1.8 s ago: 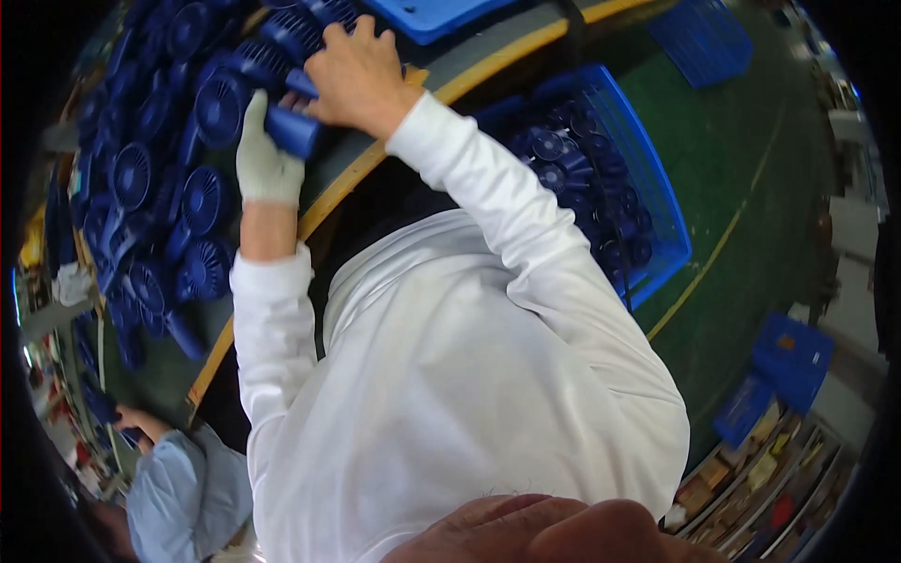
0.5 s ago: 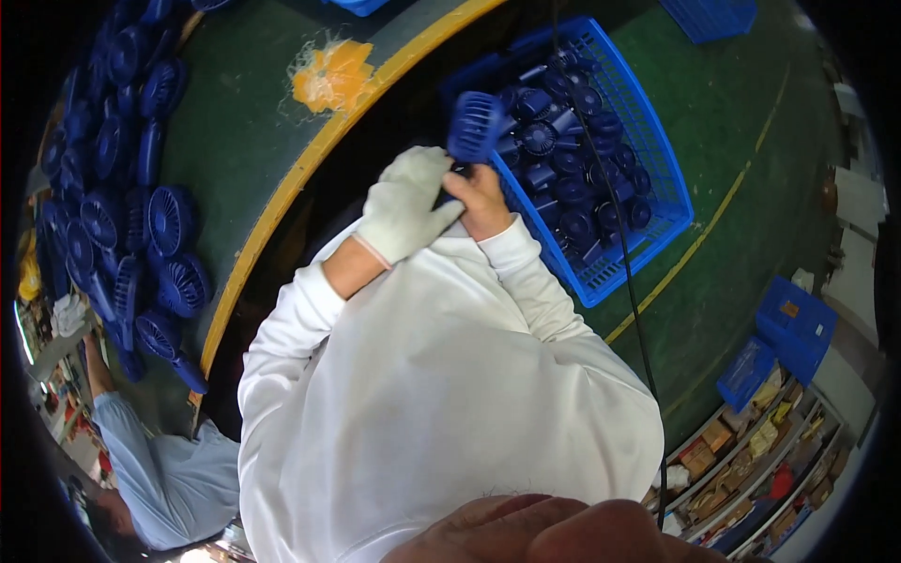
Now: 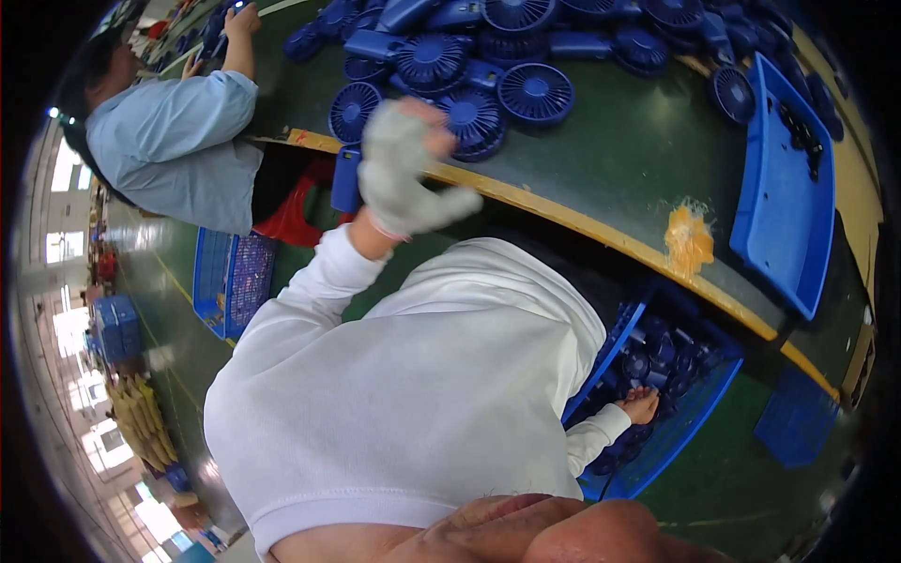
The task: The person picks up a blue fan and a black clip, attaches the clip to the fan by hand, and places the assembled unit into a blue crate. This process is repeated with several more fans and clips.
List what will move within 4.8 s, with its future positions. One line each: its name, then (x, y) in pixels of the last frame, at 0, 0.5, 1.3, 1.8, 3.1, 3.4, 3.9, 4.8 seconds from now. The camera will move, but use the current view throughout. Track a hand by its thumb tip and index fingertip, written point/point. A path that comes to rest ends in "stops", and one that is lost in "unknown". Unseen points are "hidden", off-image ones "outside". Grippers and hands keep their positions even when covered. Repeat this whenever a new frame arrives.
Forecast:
blue handheld fan: (355, 113) (444, 109) (497, 80) (387, 33) hidden hidden hidden hidden
blue handheld fan: (469, 124) (469, 124) (469, 124) (442, 69) hidden hidden hidden hidden
blue handheld fan: hidden hidden hidden hidden hidden (470, 0) (483, 14) outside
blue handheld fan: hidden hidden hidden hidden (636, 78) (636, 78) (602, 48) (733, 81)
left hand: (462, 181)/(443, 139) (455, 143)/(422, 65) (495, 118)/(462, 34) (403, 60)/(382, 45) unknown
right hand: (655, 387)/(648, 387) (546, 219)/(556, 223) (638, 150)/(642, 145) (459, 92)/(505, 84) unknown

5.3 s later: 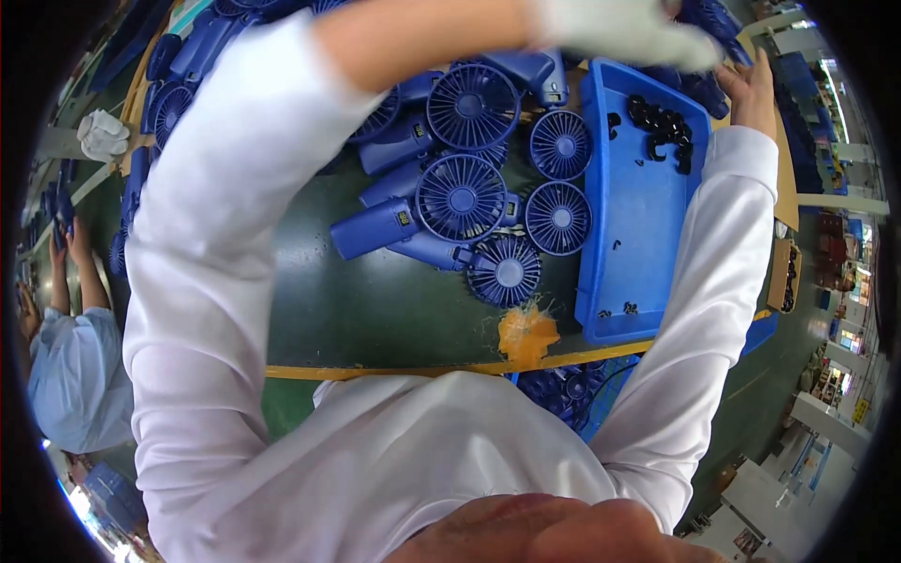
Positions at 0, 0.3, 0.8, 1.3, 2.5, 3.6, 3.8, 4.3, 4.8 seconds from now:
blue handheld fan: (460, 197) (461, 188) (447, 273) (402, 277) (437, 205) (562, 286) (562, 275) (568, 289) (568, 289)
blue handheld fan: (504, 270) (504, 270) (504, 270) (504, 270) (504, 270) (504, 270) (500, 267) (447, 281) (457, 282)
black clip: hidden hidden hidden (471, 361) (400, 267) (554, 333) hidden hidden hidden
left hand: (697, 55)/(629, 32) (410, 246)/(393, 196) (395, 299)/(386, 262) (379, 295)/(367, 278) (419, 284)/(405, 265) (464, 251)/(451, 215) (453, 272)/(447, 227) (400, 286)/(394, 264) (419, 294)/(388, 269)
right hand: (746, 38)/(727, 33) (673, 95)/(675, 102) (648, 170)/(667, 145) (462, 370)/(483, 355) (444, 271)/(412, 267) (538, 321)/(557, 326) (545, 306)/(566, 315) (630, 139)/(641, 134) (642, 111)/(646, 90)

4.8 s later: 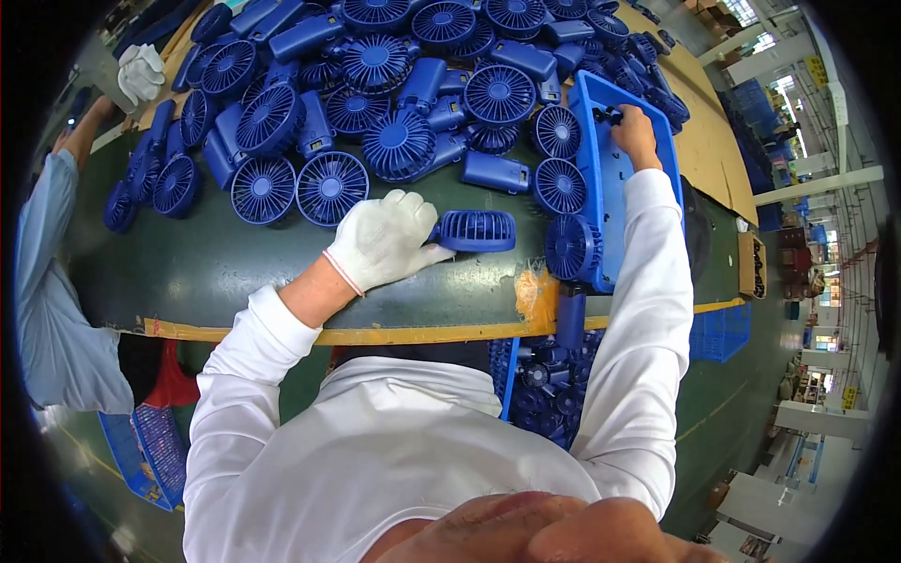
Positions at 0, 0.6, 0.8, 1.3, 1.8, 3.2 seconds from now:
blue handheld fan: (476, 231) (428, 116) (436, 129) (454, 145) (481, 161) (537, 218)
black clip: (610, 115) (536, 228) (479, 205) (467, 230) (460, 214) (535, 263)
left hand: (435, 253)/(407, 228) (441, 175)/(455, 182) (434, 173)/(449, 193) (465, 208)/(421, 223) (477, 240)/(431, 224) (491, 187)/(490, 154)
right hand: (605, 120)/(607, 103) (529, 237)/(552, 199) (468, 215)/(487, 189) (443, 221)/(447, 210) (473, 215)/(464, 212) (516, 257)/(541, 259)

